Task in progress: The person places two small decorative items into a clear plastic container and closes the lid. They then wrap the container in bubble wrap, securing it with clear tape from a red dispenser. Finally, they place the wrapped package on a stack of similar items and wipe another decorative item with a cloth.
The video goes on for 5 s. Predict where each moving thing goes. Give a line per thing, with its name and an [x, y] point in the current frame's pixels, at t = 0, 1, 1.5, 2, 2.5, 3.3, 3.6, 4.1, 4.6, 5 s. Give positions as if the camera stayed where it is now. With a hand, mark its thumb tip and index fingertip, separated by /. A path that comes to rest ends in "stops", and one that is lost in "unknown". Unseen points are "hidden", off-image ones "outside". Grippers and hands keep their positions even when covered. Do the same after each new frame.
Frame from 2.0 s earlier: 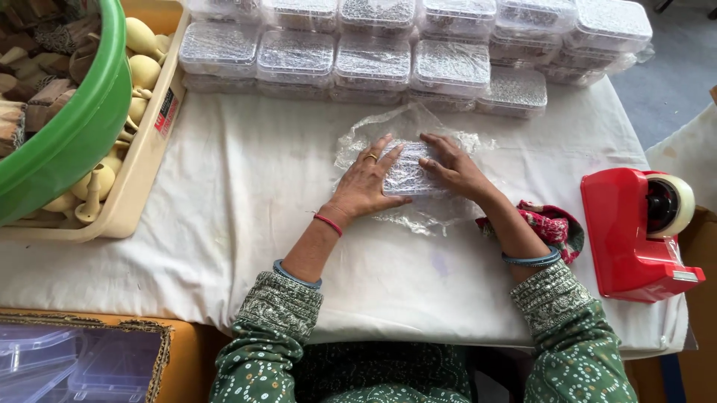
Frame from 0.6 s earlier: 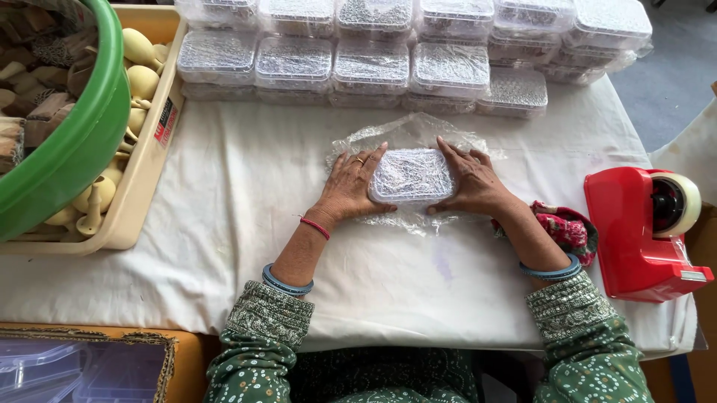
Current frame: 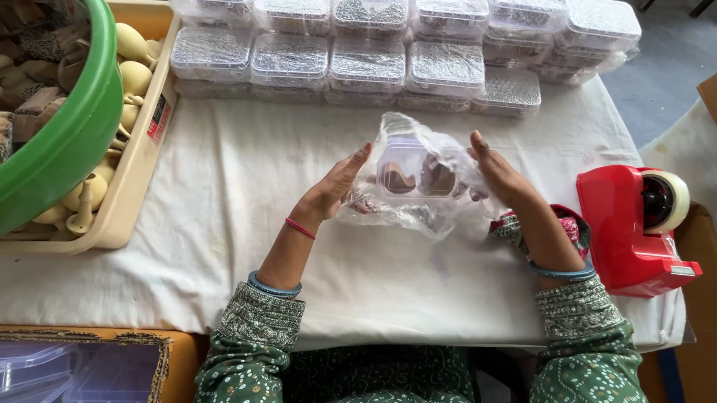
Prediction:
bubble wrap sheet: [412, 179] [417, 170] [421, 170] [418, 163] [417, 162] [412, 162] [410, 160] [408, 160] [420, 162] [421, 160]
left hand: [367, 147]/[372, 151] [395, 237]/[429, 178] [384, 180]/[390, 158] [375, 173]/[362, 143] [345, 155]/[340, 146] [420, 187]/[415, 153] [420, 186]/[412, 151] [422, 184]/[412, 152] [423, 180]/[416, 146] [417, 158]/[414, 154]
right hand: [480, 135]/[470, 143] [438, 211]/[431, 190] [395, 244]/[397, 236] [429, 180]/[427, 155] [434, 174]/[431, 154] [453, 119]/[463, 103] [426, 130]/[437, 126] [443, 159]/[447, 143] [458, 163]/[459, 158] [470, 157]/[463, 153]

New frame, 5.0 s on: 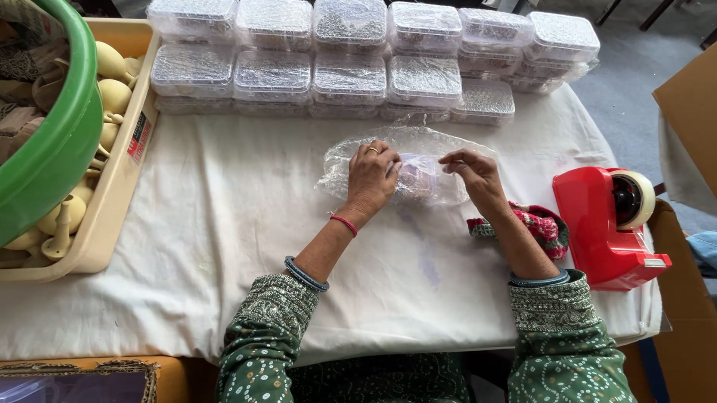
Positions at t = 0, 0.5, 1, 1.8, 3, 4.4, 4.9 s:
left hand: [400, 166]/[397, 162] [404, 166]/[400, 150] [398, 169]/[389, 168] [421, 210]/[415, 173] [407, 204]/[390, 146] [405, 176]/[403, 169] [406, 175]/[413, 167]
right hand: [451, 163]/[445, 159] [434, 171]/[438, 167] [431, 167]/[433, 163] [447, 146]/[452, 144] [413, 164]/[415, 161] [434, 175]/[435, 168] [437, 182]/[428, 177]

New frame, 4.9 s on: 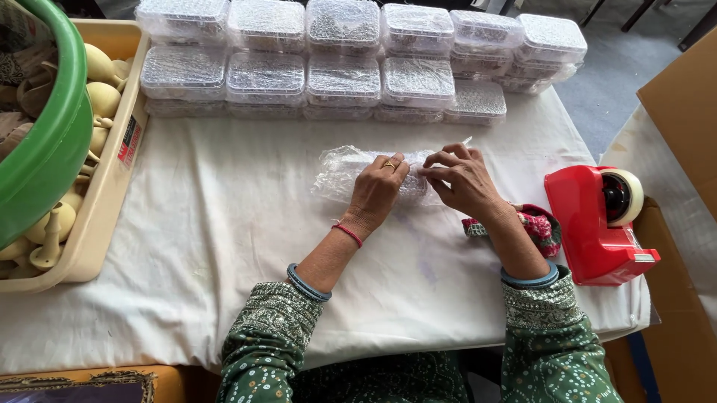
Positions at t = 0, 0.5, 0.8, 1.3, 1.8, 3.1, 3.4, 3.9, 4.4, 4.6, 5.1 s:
left hand: [396, 174]/[403, 165] [413, 182]/[409, 164] [411, 174]/[406, 171] [416, 184]/[406, 170] [418, 182]/[413, 172] [356, 152]/[371, 127] [358, 159]/[373, 137] [353, 161]/[361, 165] [377, 202]/[367, 169] [385, 197]/[377, 168] [385, 190]/[385, 173]
right hand: [428, 181]/[419, 175] [425, 170]/[429, 152] [418, 193]/[419, 164] [425, 169]/[425, 159] [428, 177]/[428, 174] [409, 202]/[400, 178] stops

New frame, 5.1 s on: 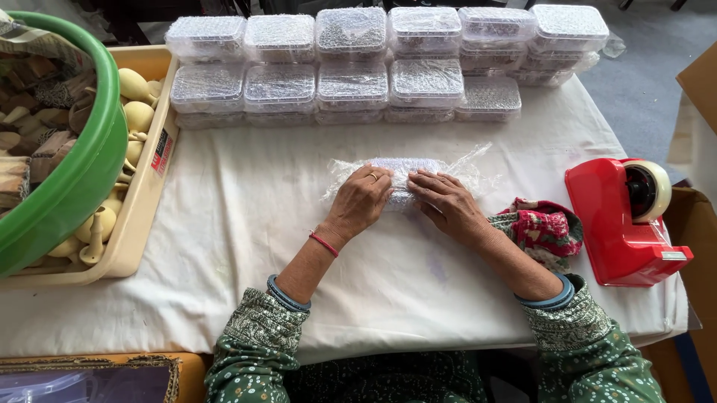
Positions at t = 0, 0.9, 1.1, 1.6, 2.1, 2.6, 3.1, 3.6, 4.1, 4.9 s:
piece of clear tape: hidden hidden hidden hidden hidden hidden hidden [652, 226] [664, 233] [672, 276]
left hand: [394, 193]/[394, 176] [412, 192]/[401, 186] [416, 198]/[405, 179] [414, 199]/[412, 181] [413, 205]/[413, 185] [413, 205]/[412, 186] [409, 209]/[411, 187] [407, 208]/[406, 186] [405, 207]/[405, 186] [408, 204]/[411, 182]
right hand: [418, 206]/[407, 183] [423, 190]/[426, 172] [422, 188]/[423, 175] [426, 200]/[415, 188] [464, 177]/[463, 160] [443, 192]/[435, 180] [542, 231]/[540, 220] [660, 236]/[654, 238] [673, 241]/[670, 243] [676, 284]/[675, 286]

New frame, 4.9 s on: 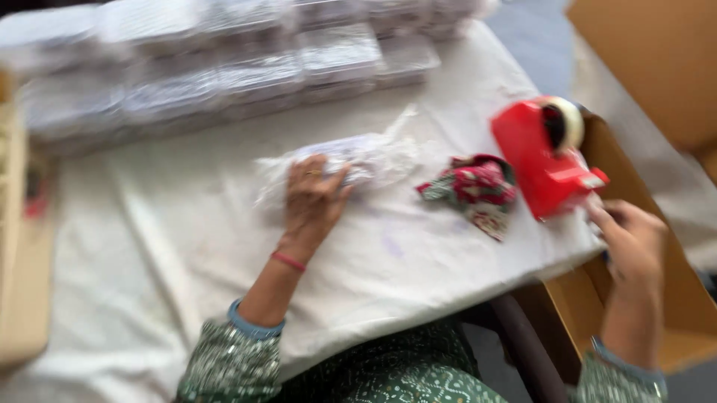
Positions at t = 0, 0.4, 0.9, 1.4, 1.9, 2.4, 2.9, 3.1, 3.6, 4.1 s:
clear plastic container: [342, 166] [336, 166] [329, 167] [329, 167] [333, 165] [323, 168] [338, 159] [341, 163] [343, 162] [346, 161]
bubble wrap sheet: [342, 166] [336, 166] [329, 167] [329, 167] [333, 165] [331, 166] [344, 157] [346, 162] [351, 159] [354, 158]
piece of clear tape: [588, 198] [401, 162] [345, 160] [345, 160] hidden hidden hidden hidden hidden hidden
left hand: [348, 188]/[345, 166] [349, 187]/[345, 164] [344, 177]/[341, 165] [343, 178]/[341, 164] [349, 186]/[336, 165] [287, 150]/[256, 123] [334, 184]/[321, 156] [336, 184]/[323, 164] stops
right hand: [592, 205]/[591, 206] [406, 165]/[406, 165] [345, 154]/[353, 155] [348, 156]/[356, 155] [370, 142]/[386, 129] [331, 172]/[318, 155] [335, 176]/[330, 160] [372, 147]/[370, 136] [609, 132]/[610, 129] [590, 158]/[585, 159]

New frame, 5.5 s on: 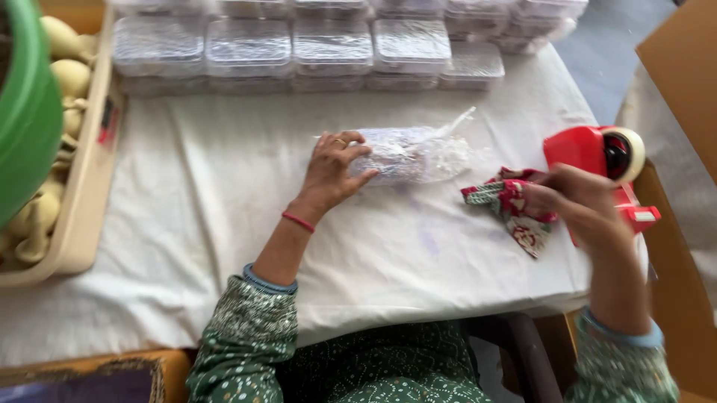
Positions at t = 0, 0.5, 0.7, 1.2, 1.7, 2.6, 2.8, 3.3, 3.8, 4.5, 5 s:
clear plastic container: [391, 156] [386, 156] [385, 156] [386, 156] [368, 158] [381, 150] [381, 152] [395, 150] stops
bubble wrap sheet: [399, 156] [390, 155] [389, 155] [391, 155] [379, 156] [390, 150] [390, 151] [405, 148] stops
piece of clear tape: [523, 190] [381, 148] [381, 152] hidden hidden hidden hidden hidden hidden hidden hidden
left hand: [376, 174]/[370, 155] [378, 174]/[369, 154] [378, 173]/[369, 153] [378, 173]/[369, 153] [324, 135]/[313, 111] [321, 140]/[320, 134] [327, 146]/[332, 131] [344, 133]/[345, 119] [367, 118]/[349, 104] [329, 122]/[335, 115] [363, 152]/[355, 135]
right hand: [533, 190]/[532, 186] [382, 145]/[388, 144] [384, 149]/[391, 146] [400, 150]/[415, 131] [377, 146]/[374, 133] [360, 164]/[352, 147] [361, 167]/[352, 151] [368, 161]/[362, 149] [386, 160]/[381, 137] [385, 151]/[394, 151] [379, 136]/[383, 135]

